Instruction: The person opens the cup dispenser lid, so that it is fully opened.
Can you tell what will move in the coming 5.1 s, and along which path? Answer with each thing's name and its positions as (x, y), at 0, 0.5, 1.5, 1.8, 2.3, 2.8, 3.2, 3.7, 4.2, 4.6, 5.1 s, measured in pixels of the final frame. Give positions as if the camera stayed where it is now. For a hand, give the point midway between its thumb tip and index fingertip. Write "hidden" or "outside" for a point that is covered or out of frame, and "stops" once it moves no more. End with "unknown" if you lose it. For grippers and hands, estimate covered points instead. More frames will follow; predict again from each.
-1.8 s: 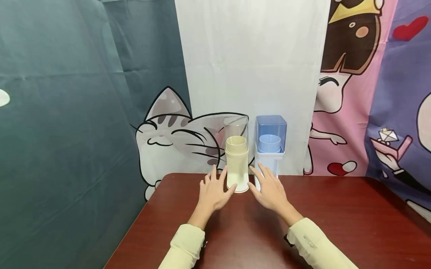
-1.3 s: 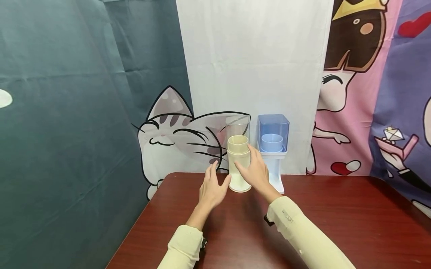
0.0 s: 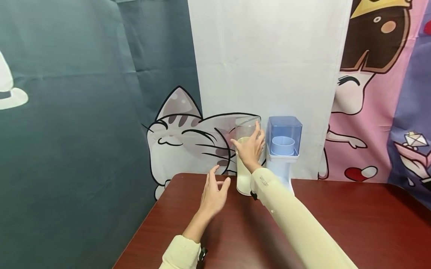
cream cup dispenser body: (246, 167) (245, 167) (247, 185) (250, 192) (259, 208) (267, 217) stops
clear dispenser lid: (247, 134) (246, 135) (248, 149) (253, 156) (262, 171) (271, 178) stops
left hand: (224, 172) (222, 176) (227, 177) (226, 177) (231, 182) (241, 189) (250, 196) (253, 197) (254, 195) (255, 198) (256, 201)
right hand: (244, 130) (246, 132) (252, 144) (258, 150) (274, 164) (284, 171) (285, 169) (287, 168) (284, 173) stops

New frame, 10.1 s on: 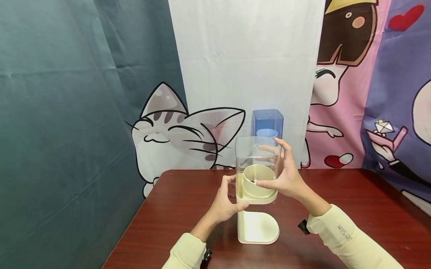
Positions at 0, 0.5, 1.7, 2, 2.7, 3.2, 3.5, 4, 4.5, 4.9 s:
cream cup dispenser body: (257, 204) (256, 204) (256, 205) (256, 205) (252, 204) (246, 203) (243, 202) (242, 199) (242, 198) (241, 195)
clear dispenser lid: (258, 167) (257, 167) (260, 164) (265, 157) (296, 157) (301, 169) (302, 173) (297, 178) (293, 187) (288, 191)
left hand: (243, 191) (242, 192) (243, 193) (242, 192) (239, 189) (230, 185) (228, 180) (223, 180) (230, 180) (230, 179)
right hand: (265, 162) (265, 159) (269, 156) (275, 151) (310, 150) (316, 161) (318, 165) (312, 171) (306, 178) (303, 182)

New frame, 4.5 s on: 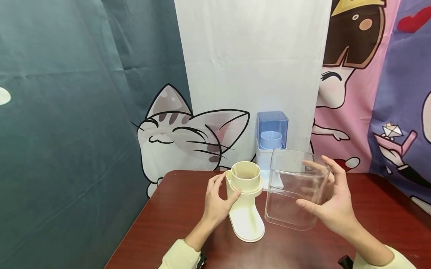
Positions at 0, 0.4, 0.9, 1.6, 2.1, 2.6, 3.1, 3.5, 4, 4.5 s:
cream cup dispenser body: (245, 200) (244, 197) (245, 197) (241, 191) (238, 185) (234, 178) (232, 175) (231, 171) (231, 167) (232, 163)
clear dispenser lid: (296, 189) (292, 194) (287, 202) (283, 206) (276, 207) (268, 209) (264, 209) (258, 207) (250, 208) (245, 205)
left hand: (233, 181) (233, 181) (238, 182) (237, 177) (233, 171) (229, 165) (227, 161) (227, 156) (226, 154) (226, 150)
right hand: (310, 180) (307, 185) (301, 190) (296, 193) (289, 197) (278, 200) (272, 198) (266, 197) (255, 197) (250, 198)

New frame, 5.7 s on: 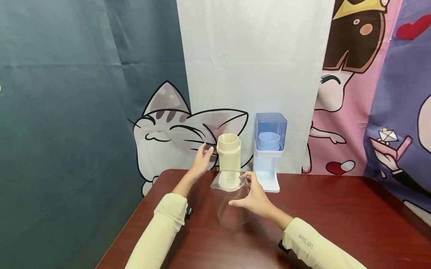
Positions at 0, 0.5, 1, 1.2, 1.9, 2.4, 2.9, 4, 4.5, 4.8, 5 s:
clear dispenser lid: (231, 197) (230, 191) stops
left hand: (209, 146) (215, 152) (214, 159) (213, 161) (223, 172) (227, 173) (229, 173) (235, 177) stops
right hand: (235, 192) (233, 185) (232, 182) (232, 182) (233, 179) (238, 178) (254, 156) (267, 130) stops

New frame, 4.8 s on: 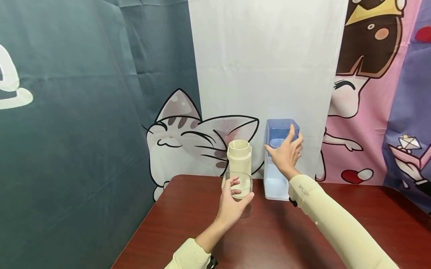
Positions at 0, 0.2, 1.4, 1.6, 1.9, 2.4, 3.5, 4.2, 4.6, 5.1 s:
blue cup dispenser with blue lid: (281, 158) (280, 158) (284, 162) (284, 165) (284, 170) (287, 181) (290, 214) stops
left hand: (247, 186) (247, 186) (251, 190) (251, 190) (252, 190) (259, 191) (268, 203) (269, 202) (270, 204) (272, 206)
right hand: (279, 135) (280, 135) (285, 138) (287, 140) (289, 145) (297, 154) (314, 185) (318, 182) (313, 182) (311, 186)

